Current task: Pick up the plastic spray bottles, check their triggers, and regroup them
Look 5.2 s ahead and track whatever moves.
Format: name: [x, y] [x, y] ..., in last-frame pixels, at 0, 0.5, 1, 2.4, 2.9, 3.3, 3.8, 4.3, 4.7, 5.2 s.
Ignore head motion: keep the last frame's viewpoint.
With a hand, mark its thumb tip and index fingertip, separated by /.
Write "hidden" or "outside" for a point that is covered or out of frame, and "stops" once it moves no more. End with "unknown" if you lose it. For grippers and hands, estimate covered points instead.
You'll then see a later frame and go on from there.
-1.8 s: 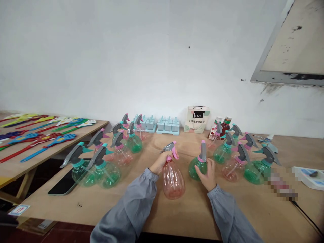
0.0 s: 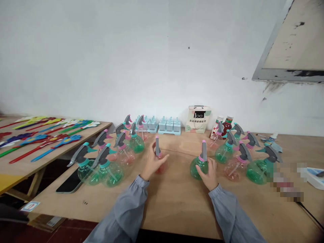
pink spray bottle: [159, 159] [155, 138] [154, 133] stops
green spray bottle with pink collar: [200, 165] [199, 165] [198, 165] [173, 176] [170, 179] [169, 180] [171, 177] [165, 166] [152, 157] [150, 151]
pink spray bottle: [235, 167] [235, 167] [235, 167] [216, 169] [206, 164] stops
left hand: [167, 156]/[158, 143] [158, 140]/[153, 134] [159, 131]/[151, 126] [177, 161]/[182, 153] [175, 161]/[181, 157] [175, 161]/[180, 159] [176, 160]/[181, 157] [169, 151]/[173, 146] [156, 145]/[155, 145] [154, 152]/[148, 146]
right hand: [197, 165]/[203, 159] [197, 165]/[202, 158] [195, 166]/[200, 158] [209, 163]/[214, 159] [204, 163]/[208, 158] [203, 163]/[207, 158] [203, 163]/[208, 157] [203, 163]/[207, 158] [203, 163]/[207, 158] [203, 166]/[207, 159]

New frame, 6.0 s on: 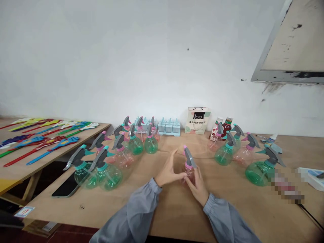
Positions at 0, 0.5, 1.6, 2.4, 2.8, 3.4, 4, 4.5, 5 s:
pink spray bottle: [189, 171] [172, 171] [170, 183] [170, 182] [171, 184] [153, 169] [142, 159] [145, 157] [146, 156]
green spray bottle with teal collar: [224, 153] [224, 153] [201, 162] [200, 163] [200, 164] [200, 164] [200, 164] [200, 163] [183, 174]
left hand: [184, 172]/[179, 150] [175, 158]/[173, 146] [178, 162]/[183, 160] [176, 163]/[180, 162] [175, 162]/[179, 161] unknown
right hand: [186, 176]/[187, 163] [227, 150]/[239, 146] [198, 162]/[204, 154] [196, 164]/[202, 155] [196, 165]/[202, 156] [196, 165]/[202, 155] [196, 165]/[202, 156] [196, 165]/[201, 156] [174, 181]/[181, 166]

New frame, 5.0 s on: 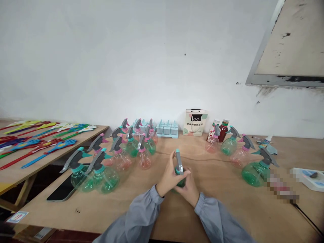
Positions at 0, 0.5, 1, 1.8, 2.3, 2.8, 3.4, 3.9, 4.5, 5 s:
green spray bottle with teal collar: [180, 175] [168, 182] [170, 183] [172, 184] [174, 182] [175, 182] [128, 178] [133, 174] stops
pink spray bottle: [213, 142] [212, 143] [207, 149] [200, 165] [200, 165] [200, 165] [199, 166] [192, 170] [179, 176] [171, 181]
left hand: [186, 172]/[174, 152] [173, 163]/[174, 158] [173, 159]/[179, 151] [175, 163]/[183, 158] [176, 161]/[181, 158] [174, 160]/[179, 157] [131, 161]/[132, 154] [135, 164]/[116, 157] [187, 160]/[186, 155] [175, 160]/[180, 156]
right hand: [172, 183]/[179, 168] [211, 142]/[217, 141] [203, 148]/[208, 143] [195, 167]/[200, 158] unknown

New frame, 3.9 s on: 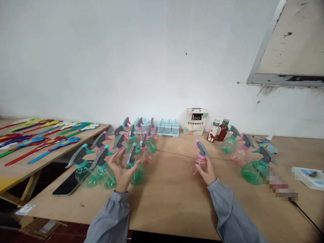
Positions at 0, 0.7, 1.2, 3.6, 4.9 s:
pink spray bottle: [194, 166] [180, 172] [170, 175] [174, 163] [171, 133]
green spray bottle with teal collar: [256, 170] [256, 170] [251, 170] [215, 170] [208, 171]
left hand: [137, 160]/[119, 153] [188, 157]/[187, 152] [177, 157]/[182, 153] [179, 163]/[167, 146] [177, 143]/[175, 137]

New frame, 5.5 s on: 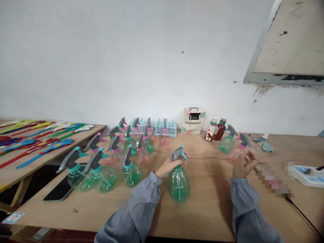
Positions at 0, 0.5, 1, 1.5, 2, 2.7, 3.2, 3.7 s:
green spray bottle with teal collar: [178, 181] [173, 188] [175, 184] [174, 186] [173, 187] [165, 151] [165, 145] [165, 144]
pink spray bottle: [237, 153] [225, 156] [214, 160] [206, 164] [206, 164] [206, 164] [206, 166] [194, 169]
left hand: [185, 162]/[187, 154] [181, 167]/[185, 163] [179, 164]/[184, 160] [178, 165]/[183, 162] [177, 165]/[182, 163] [167, 140]/[167, 140] [169, 136]/[164, 131] [201, 170]/[193, 149]

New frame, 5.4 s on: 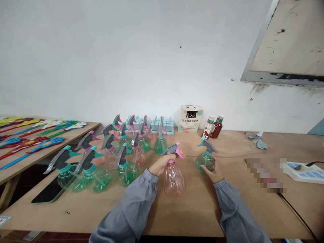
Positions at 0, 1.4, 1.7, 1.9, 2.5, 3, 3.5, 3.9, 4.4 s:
pink spray bottle: [174, 177] [160, 161] [160, 161] [160, 161] stops
green spray bottle with teal collar: [205, 161] hidden [203, 169] [202, 170] [199, 171] [194, 174] [194, 179] [187, 174] [187, 176]
left hand: [176, 160]/[178, 158] [164, 148]/[163, 144] [164, 152]/[160, 142] [165, 155]/[161, 146] [166, 161]/[158, 151] [166, 161]/[158, 151] [166, 161]/[163, 156] stops

